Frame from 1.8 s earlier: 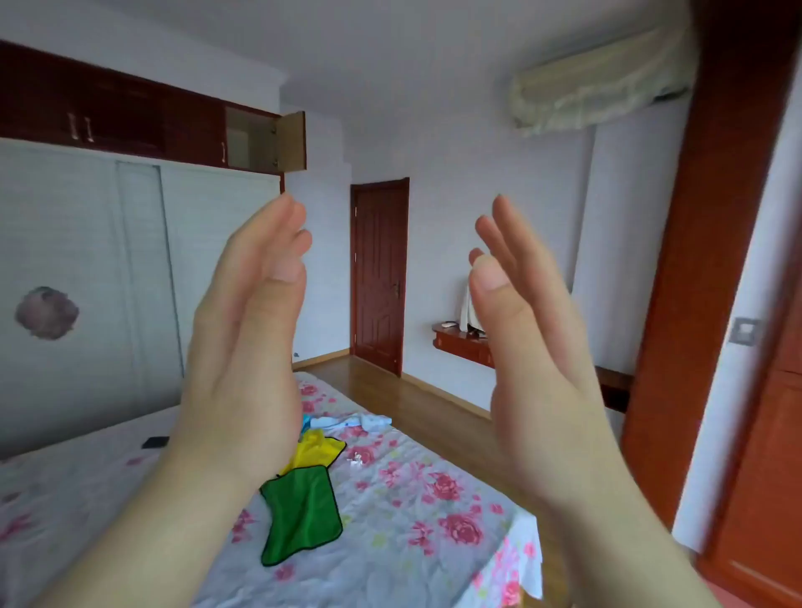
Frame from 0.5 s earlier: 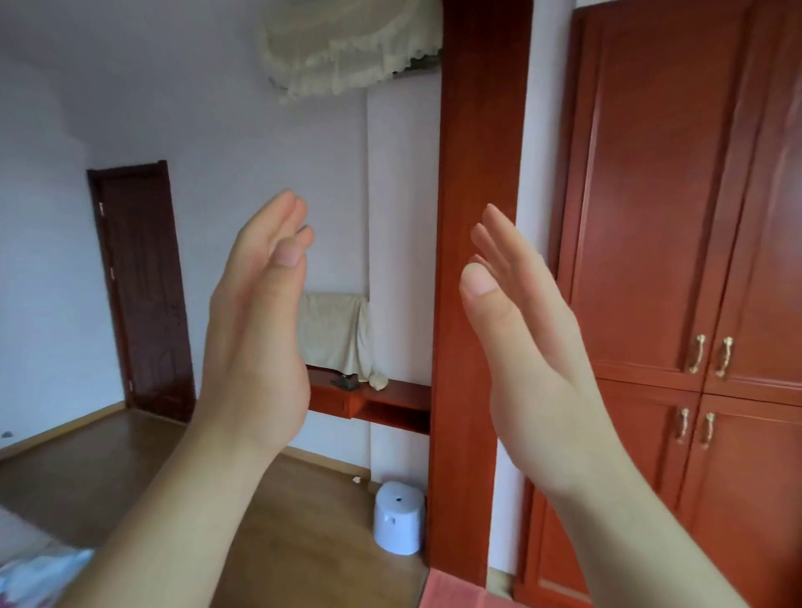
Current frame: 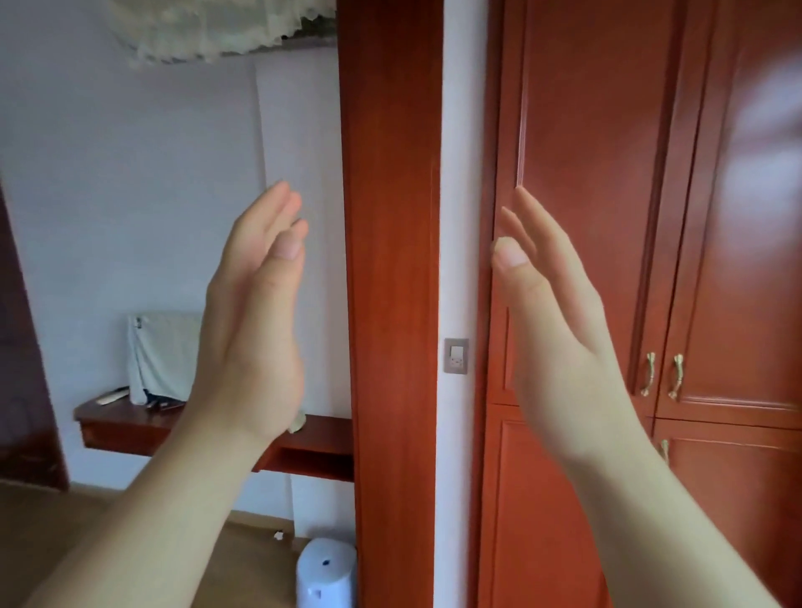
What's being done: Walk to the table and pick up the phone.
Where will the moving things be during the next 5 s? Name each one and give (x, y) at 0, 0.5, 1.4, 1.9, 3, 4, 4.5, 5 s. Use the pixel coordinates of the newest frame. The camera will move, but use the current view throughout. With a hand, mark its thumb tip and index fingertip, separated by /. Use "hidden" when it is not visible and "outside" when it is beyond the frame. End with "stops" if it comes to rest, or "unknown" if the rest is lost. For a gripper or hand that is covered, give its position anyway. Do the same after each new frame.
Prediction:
right hand: (484, 250)/(505, 190) (417, 240)/(417, 220) (247, 249)/(245, 231) (219, 252)/(222, 238) (235, 274)/(248, 267) (249, 344)/(268, 340) (244, 390)/(264, 383) (241, 428)/(262, 413)

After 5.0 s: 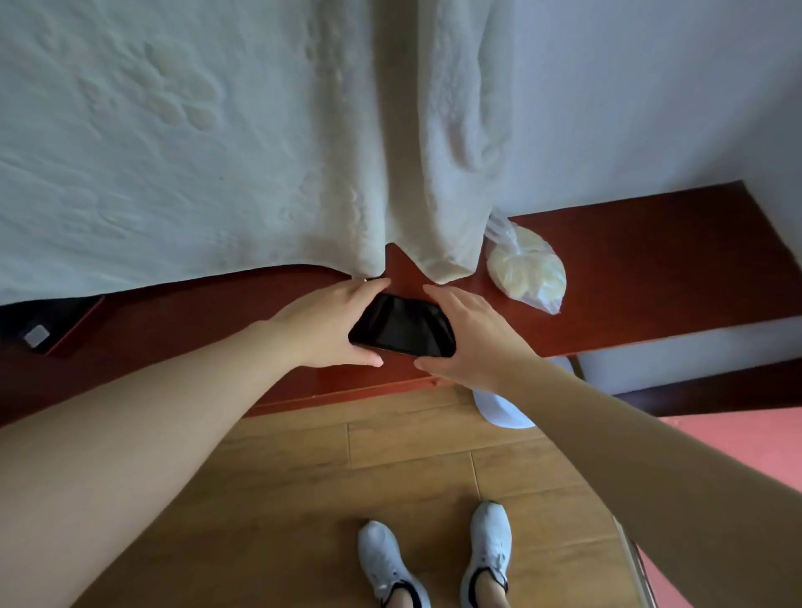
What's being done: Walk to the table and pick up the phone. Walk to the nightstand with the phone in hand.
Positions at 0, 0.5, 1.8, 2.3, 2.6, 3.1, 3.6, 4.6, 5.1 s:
black smartphone: (402, 325) (403, 326) (372, 285) (365, 100) outside hidden hidden hidden hidden
left hand: (383, 362)/(385, 276) (380, 354)/(386, 277) (309, 279)/(354, 221) outside outside unknown
right hand: (417, 362)/(429, 281) (421, 362)/(433, 292) (405, 230)/(398, 246) outside/(273, 78) outside/(237, 39) unknown

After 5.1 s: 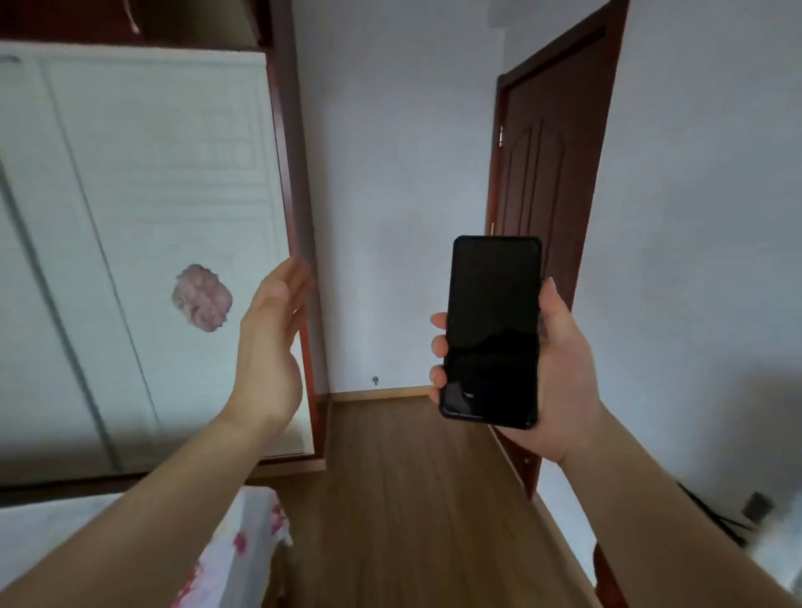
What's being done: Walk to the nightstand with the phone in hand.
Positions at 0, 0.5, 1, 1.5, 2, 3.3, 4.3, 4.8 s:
black smartphone: (493, 331) (416, 261) (389, 223) (315, 212) (235, 208) outside outside outside
left hand: (275, 278)/(296, 258) (322, 240)/(326, 230) (322, 211)/(322, 202) (263, 199)/(261, 191) (191, 197)/(184, 188) outside outside outside
right hand: (529, 279)/(434, 322) (432, 235)/(386, 259) (398, 206)/(369, 224) (321, 195)/(298, 210) (238, 193)/(217, 208) outside outside outside

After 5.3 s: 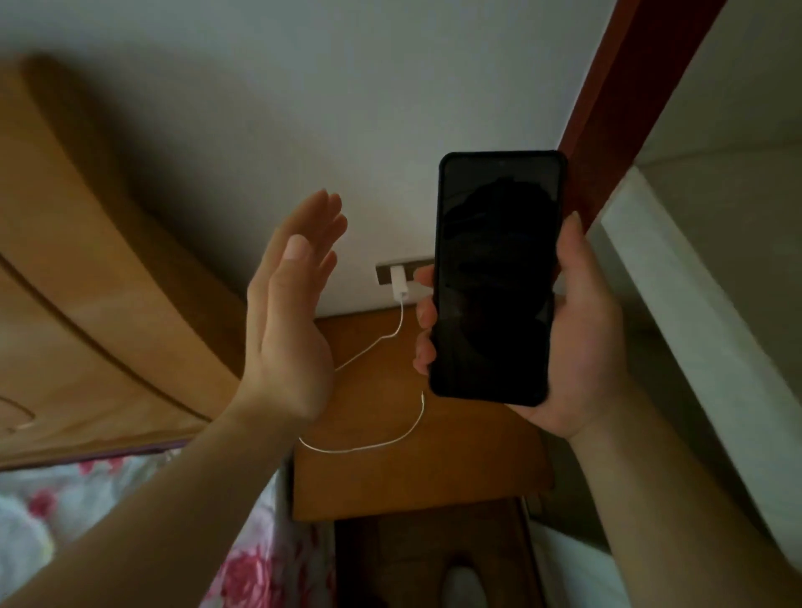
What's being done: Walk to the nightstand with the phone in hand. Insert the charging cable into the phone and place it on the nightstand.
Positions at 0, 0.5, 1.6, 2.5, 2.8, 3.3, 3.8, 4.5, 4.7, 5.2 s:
black smartphone: (496, 277) (469, 363) (460, 378) (465, 373) (474, 354) (451, 358) (449, 359) (454, 360) stops
white charging cable: (341, 366) (341, 366) (313, 386) (317, 384) (321, 385) (320, 388) (322, 388) stops
left hand: (293, 235)/(330, 192) (385, 344)/(400, 323) (423, 398)/(417, 401) (416, 372)/(420, 377) (415, 376)/(421, 384) (412, 379)/(418, 391) (416, 382)/(424, 392) (421, 390)/(428, 401) stops
right hand: (550, 215)/(419, 258) (493, 334)/(438, 342) (485, 353)/(430, 368) (492, 351)/(441, 359) (502, 341)/(455, 333) (481, 346)/(434, 335) (479, 345)/(430, 338) (483, 346)/(432, 341) (484, 348)/(434, 343) (484, 351)/(435, 347)

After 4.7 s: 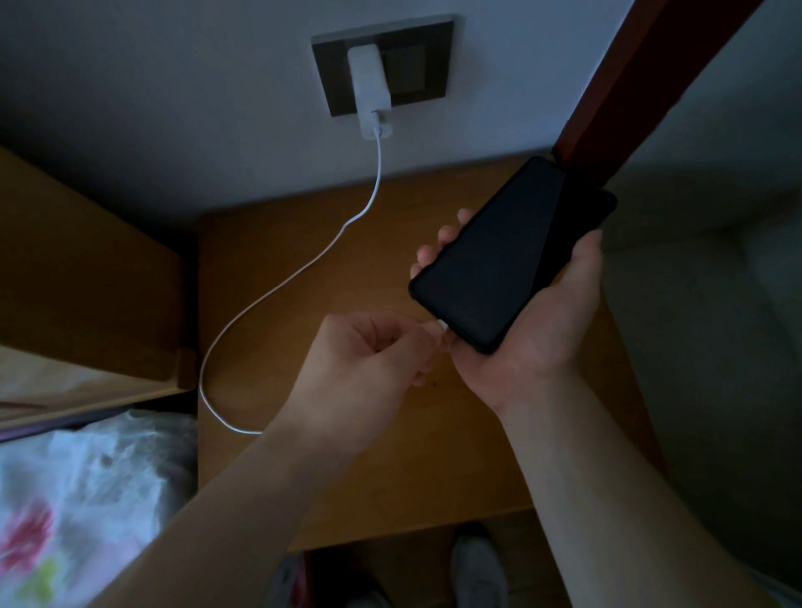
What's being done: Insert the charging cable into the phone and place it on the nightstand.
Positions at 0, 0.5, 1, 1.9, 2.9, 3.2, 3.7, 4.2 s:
black smartphone: (511, 253) (513, 263) (524, 268) (467, 289) (418, 313) (427, 323) (438, 324) (435, 324)
white charging cable: (223, 332) (226, 333) (234, 337) (233, 341) (213, 349) (215, 349) (223, 351) (223, 351)
left hand: (439, 326)/(451, 351) (443, 327)/(451, 359) (463, 344)/(466, 376) (495, 416)/(416, 271) (453, 396)/(373, 299) (460, 397)/(386, 306) (469, 393)/(401, 300) (481, 388)/(390, 288)
right hand: (575, 222)/(455, 220) (574, 230)/(457, 230) (585, 240)/(463, 241) (519, 232)/(449, 235) (444, 239)/(435, 218) (437, 261)/(441, 234) (427, 276)/(443, 243) (424, 280)/(457, 232)

